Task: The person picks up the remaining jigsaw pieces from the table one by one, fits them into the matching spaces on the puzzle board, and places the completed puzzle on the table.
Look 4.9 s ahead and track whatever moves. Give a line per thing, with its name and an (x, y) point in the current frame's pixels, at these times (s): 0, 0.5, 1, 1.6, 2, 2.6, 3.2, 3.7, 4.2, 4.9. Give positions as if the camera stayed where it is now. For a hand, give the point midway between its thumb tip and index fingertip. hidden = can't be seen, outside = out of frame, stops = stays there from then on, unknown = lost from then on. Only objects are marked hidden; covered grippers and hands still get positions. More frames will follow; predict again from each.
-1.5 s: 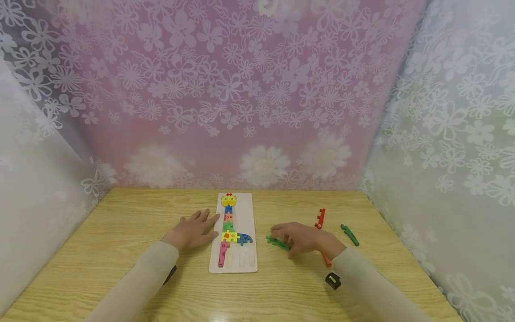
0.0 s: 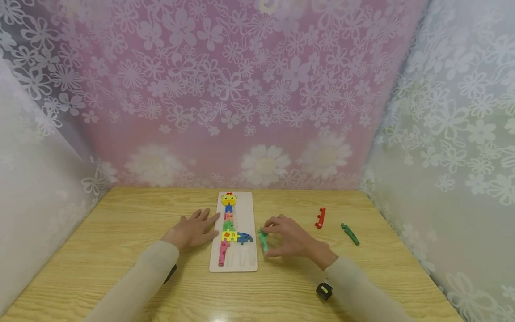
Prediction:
light green leg puzzle piece: (264, 241) (256, 242) (248, 245) (239, 247) (236, 249) (235, 250) (232, 251) stops
right hand: (267, 242) (260, 244) (252, 247) (243, 249) (240, 250) (238, 251) (236, 253) stops

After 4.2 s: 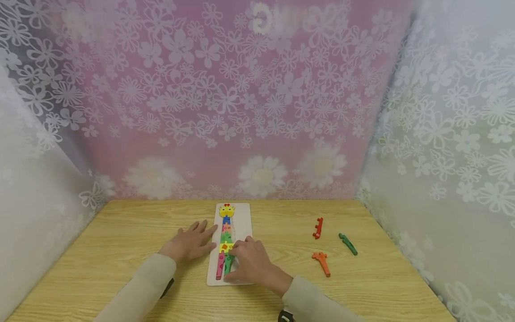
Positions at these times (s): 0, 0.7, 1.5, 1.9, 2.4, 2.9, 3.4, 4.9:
orange leg puzzle piece: (322, 262) (322, 262) (322, 262) (322, 262) (322, 262) (322, 262) (322, 262) (312, 259)
right hand: (231, 266) (233, 267) (234, 268) (237, 264) (257, 258) (286, 254) (307, 258) (315, 260)

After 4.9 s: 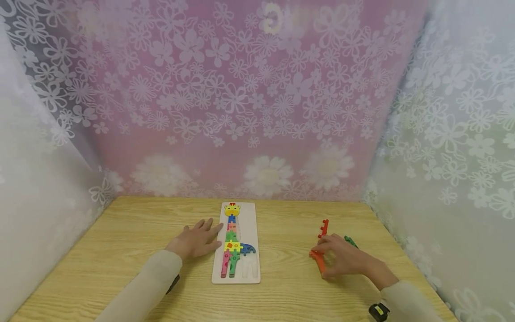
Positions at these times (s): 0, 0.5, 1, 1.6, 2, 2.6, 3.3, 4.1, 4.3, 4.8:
orange leg puzzle piece: (319, 260) (300, 254) (275, 253) (258, 256) (250, 259) (246, 261) stops
right hand: (320, 262) (302, 255) (277, 255) (259, 259) (252, 261) (248, 264) (246, 265) (253, 258) (263, 249) (299, 239)

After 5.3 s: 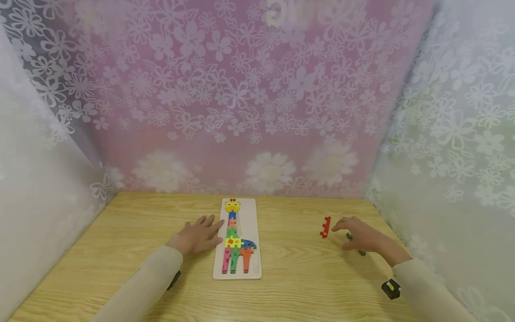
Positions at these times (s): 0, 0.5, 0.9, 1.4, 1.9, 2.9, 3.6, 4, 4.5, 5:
dark green leg puzzle piece: (356, 245) (355, 242) (356, 243) (345, 241) (323, 238) (291, 243) (280, 245) (276, 246) (273, 249) (269, 250)
right hand: (339, 239) (357, 246) (357, 246) (344, 243) (323, 238) (293, 244) (282, 246) (277, 248) (274, 249) (270, 251)

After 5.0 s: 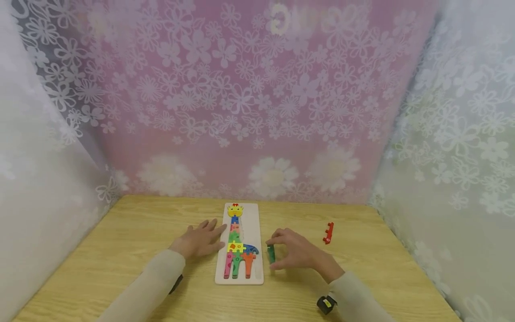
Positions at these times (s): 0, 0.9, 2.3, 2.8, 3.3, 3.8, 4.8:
dark green leg puzzle piece: (271, 254) (261, 261) (257, 264) stops
right hand: (273, 255) (263, 262) (258, 266) (258, 266) (277, 247) (314, 231) (324, 231)

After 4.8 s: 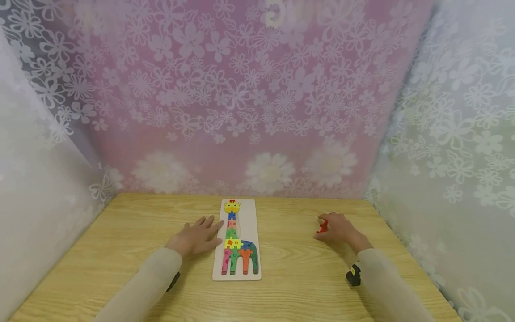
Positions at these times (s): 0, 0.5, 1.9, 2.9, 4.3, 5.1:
red mane puzzle piece: (323, 226) (310, 227) (280, 226) (263, 223) (237, 222) (237, 224)
right hand: (321, 226) (310, 226) (282, 232) (264, 223) (238, 224) (237, 225)

